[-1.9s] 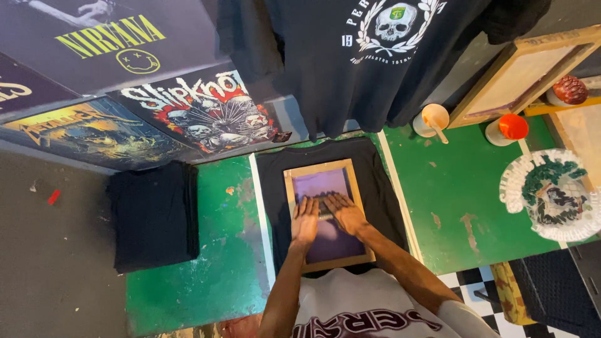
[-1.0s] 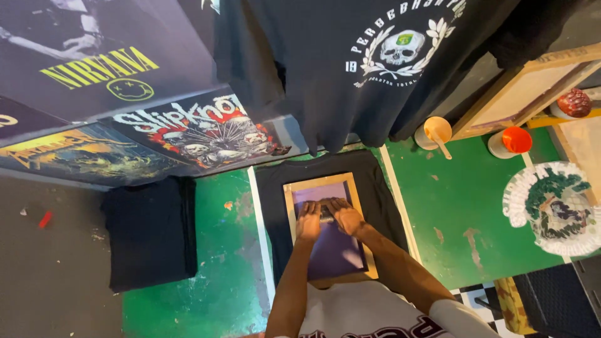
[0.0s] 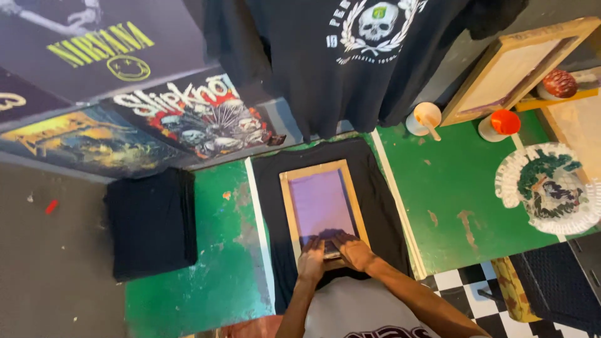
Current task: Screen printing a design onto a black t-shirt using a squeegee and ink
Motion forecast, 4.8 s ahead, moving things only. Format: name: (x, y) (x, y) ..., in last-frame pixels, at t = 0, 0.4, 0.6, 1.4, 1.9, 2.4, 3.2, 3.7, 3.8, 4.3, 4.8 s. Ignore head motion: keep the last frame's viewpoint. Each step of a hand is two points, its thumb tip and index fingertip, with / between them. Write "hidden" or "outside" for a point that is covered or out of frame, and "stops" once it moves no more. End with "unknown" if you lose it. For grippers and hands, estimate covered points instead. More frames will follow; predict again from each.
squeegee with yellow blade: (331, 249) (323, 211) (321, 197) (319, 201) (338, 251) (326, 194) (325, 196) (335, 240) (334, 235) (333, 228) (326, 198)
left hand: (321, 255)/(323, 236) (314, 221)/(315, 200) (312, 200)/(315, 185) (313, 209)/(316, 192) (326, 260)/(329, 251) (314, 198)/(319, 184) (320, 206)/(317, 198) (330, 248)/(327, 223) (326, 245)/(326, 222) (321, 240)/(324, 216) (316, 206)/(317, 186)
right hand: (336, 253)/(330, 233) (329, 215)/(323, 204) (322, 189)/(325, 199) (327, 201)/(332, 206) (349, 256)/(354, 252) (338, 199)/(327, 184) (333, 200)/(324, 185) (348, 244)/(334, 223) (344, 239)/(333, 221) (345, 234)/(331, 214) (337, 202)/(324, 185)

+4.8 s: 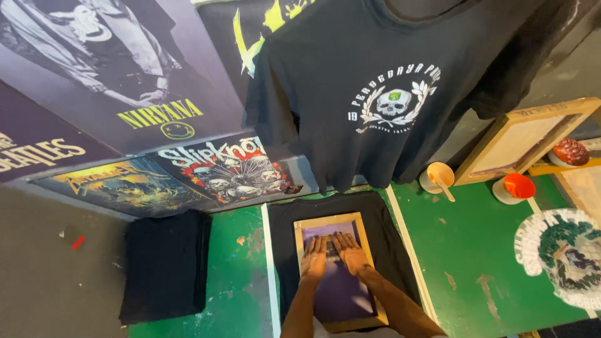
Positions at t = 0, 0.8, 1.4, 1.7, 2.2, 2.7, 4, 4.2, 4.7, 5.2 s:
squeegee with yellow blade: (332, 250) (337, 287) (337, 275) (332, 248) (334, 252) (333, 249) (330, 245) (331, 247) (328, 243) (343, 302)
left hand: (323, 257)/(324, 237) (329, 290)/(331, 270) (328, 283)/(330, 261) (323, 250)/(325, 235) (329, 255)/(329, 239) (329, 253)/(327, 235) (322, 254)/(329, 236) (327, 255)/(329, 236) (321, 254)/(326, 234) (336, 313)/(339, 293)
right hand: (344, 255)/(332, 236) (352, 288)/(337, 270) (350, 277)/(337, 261) (343, 253)/(333, 236) (343, 257)/(334, 241) (344, 260)/(337, 245) (343, 256)/(330, 236) (344, 261)/(342, 251) (341, 253)/(329, 236) (354, 305)/(358, 306)

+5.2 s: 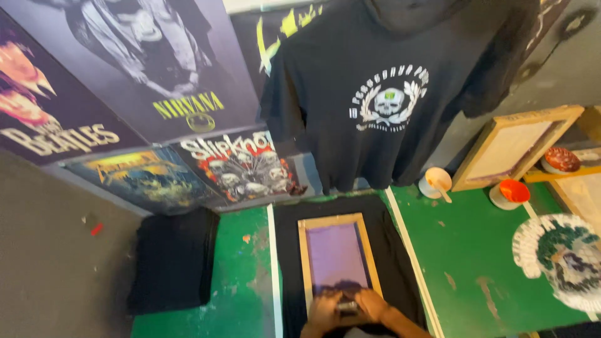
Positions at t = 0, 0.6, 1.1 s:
left hand: (339, 313)/(343, 294) (341, 313)/(339, 287) (329, 322)/(334, 297)
right hand: (357, 308)/(361, 309) (343, 317)/(339, 285) (366, 310)/(349, 290)

